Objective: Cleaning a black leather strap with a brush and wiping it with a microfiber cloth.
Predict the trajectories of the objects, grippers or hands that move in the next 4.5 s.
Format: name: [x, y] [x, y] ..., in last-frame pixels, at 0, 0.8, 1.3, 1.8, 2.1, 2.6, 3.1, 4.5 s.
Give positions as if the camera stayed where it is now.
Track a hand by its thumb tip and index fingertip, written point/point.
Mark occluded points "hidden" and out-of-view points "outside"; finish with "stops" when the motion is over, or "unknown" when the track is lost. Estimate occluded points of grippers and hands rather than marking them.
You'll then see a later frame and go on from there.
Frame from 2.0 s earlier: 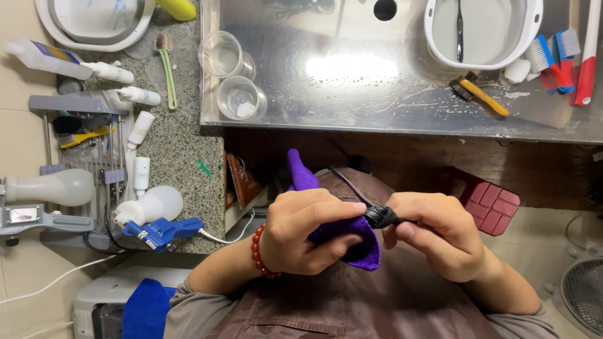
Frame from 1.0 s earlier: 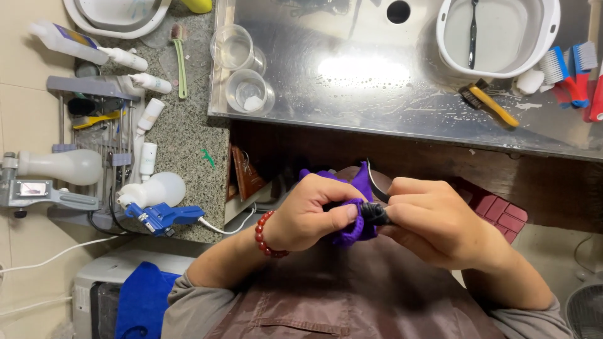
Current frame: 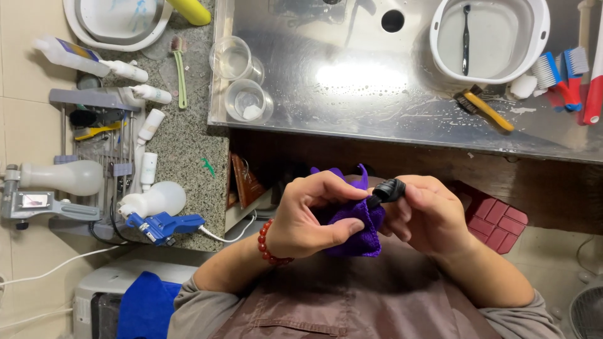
black leather strap: [387, 191] [336, 165] [357, 167] [273, 117] [247, 109] [279, 132] [332, 184] [239, 225]
purple microfiber cloth: [356, 221] [344, 205] [340, 200] [363, 230] [493, 279] [451, 215] [412, 199] [449, 218]
left hand: [357, 225]/[363, 199] [343, 200]/[326, 165] [339, 176]/[349, 159] [286, 137]/[256, 94] [265, 125]/[227, 81] [280, 146]/[268, 114] [341, 204]/[332, 184] [238, 237]/[224, 203]
right hand: [415, 188]/[410, 216] [372, 228]/[377, 181] [356, 223]/[346, 211] [425, 279]/[408, 265] [498, 266]/[465, 272] [438, 217]/[425, 217] [391, 181]/[382, 170] [428, 212]/[418, 217]

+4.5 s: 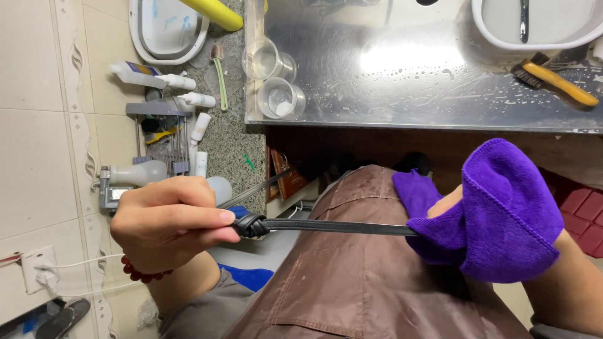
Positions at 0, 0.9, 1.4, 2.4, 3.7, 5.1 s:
black leather strap: [253, 226] [238, 230] [302, 252] [393, 239] [401, 244] [379, 239]
purple microfiber cloth: [490, 217] [472, 211] [524, 212] [426, 252] [391, 224] [430, 246]
left hand: [234, 242]/[219, 211] [223, 247]/[210, 223] outside [389, 256]/[373, 236] [331, 244]/[335, 234] [357, 251]/[359, 237]
right hand: [464, 210]/[453, 215] [428, 194]/[432, 200] [544, 198]/[550, 193] [417, 249]/[417, 219] [466, 203]/[400, 203] [425, 199]/[407, 201]

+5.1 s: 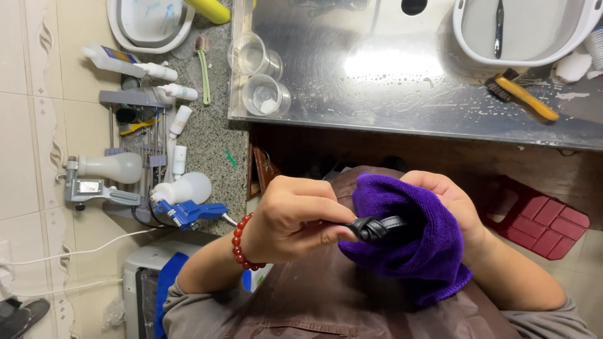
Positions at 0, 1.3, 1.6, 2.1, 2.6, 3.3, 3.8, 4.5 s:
black leather strap: [371, 229] [378, 215] [367, 210] [363, 219] [351, 193] [334, 204] [315, 163] [243, 197]
purple microfiber cloth: [419, 240] [415, 248] [404, 248] [405, 247] [422, 182] [493, 182] [419, 194] [386, 206]
left hand: [351, 235]/[353, 221] [361, 219]/[368, 198] [361, 214]/[358, 197] [373, 224]/[366, 208] [334, 200]/[336, 175] [335, 210]/[328, 164] [355, 175]/[315, 138] [271, 177]/[244, 170]
right hand: [416, 194]/[398, 195] [412, 207]/[382, 196] [411, 223]/[373, 194] [400, 203]/[383, 201] [462, 158]/[424, 141] [503, 167]/[483, 135] [433, 180]/[442, 121] [482, 156]/[450, 137]

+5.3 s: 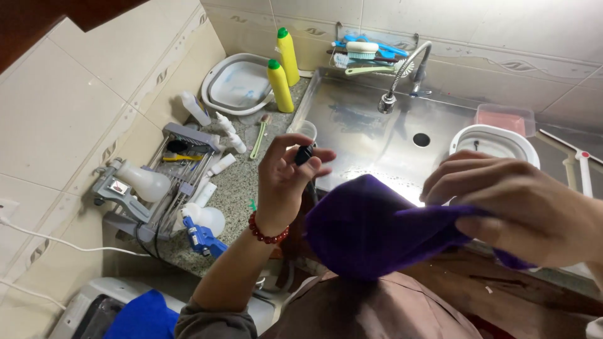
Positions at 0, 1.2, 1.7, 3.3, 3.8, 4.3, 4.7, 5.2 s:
black leather strap: [303, 155] [445, 123] [512, 116] [284, 134] [267, 181] [323, 260] [394, 317] [392, 318]
purple microfiber cloth: [377, 228] [498, 211] [501, 164] [452, 270] [474, 296] [472, 292] [438, 310] [467, 319]
left hand: [317, 159]/[312, 142] [445, 126]/[453, 107] [538, 141]/[549, 112] unknown
right hand: [456, 228]/[443, 229] [511, 189]/[442, 160] [481, 149]/[482, 118] [441, 279]/[433, 270] [462, 302]/[454, 287] [441, 291]/[443, 274] [418, 316]/[411, 296] [429, 322]/[425, 313]

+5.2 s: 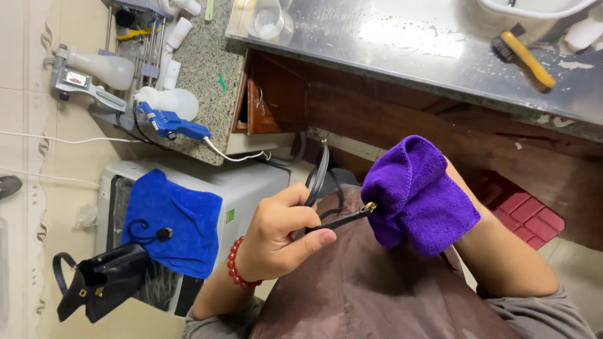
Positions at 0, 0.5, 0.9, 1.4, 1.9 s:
black leather strap: [316, 200] [337, 175] [364, 149] [431, 103] outside
purple microfiber cloth: [416, 196] [408, 185] [429, 181] [496, 168] [597, 216]
left hand: [331, 236]/[312, 230] [356, 200]/[338, 201] [376, 172]/[358, 171] [441, 122]/[423, 115] outside
right hand: [372, 201]/[369, 192] [375, 186]/[372, 172] [402, 184]/[400, 164] [488, 147]/[505, 134] outside

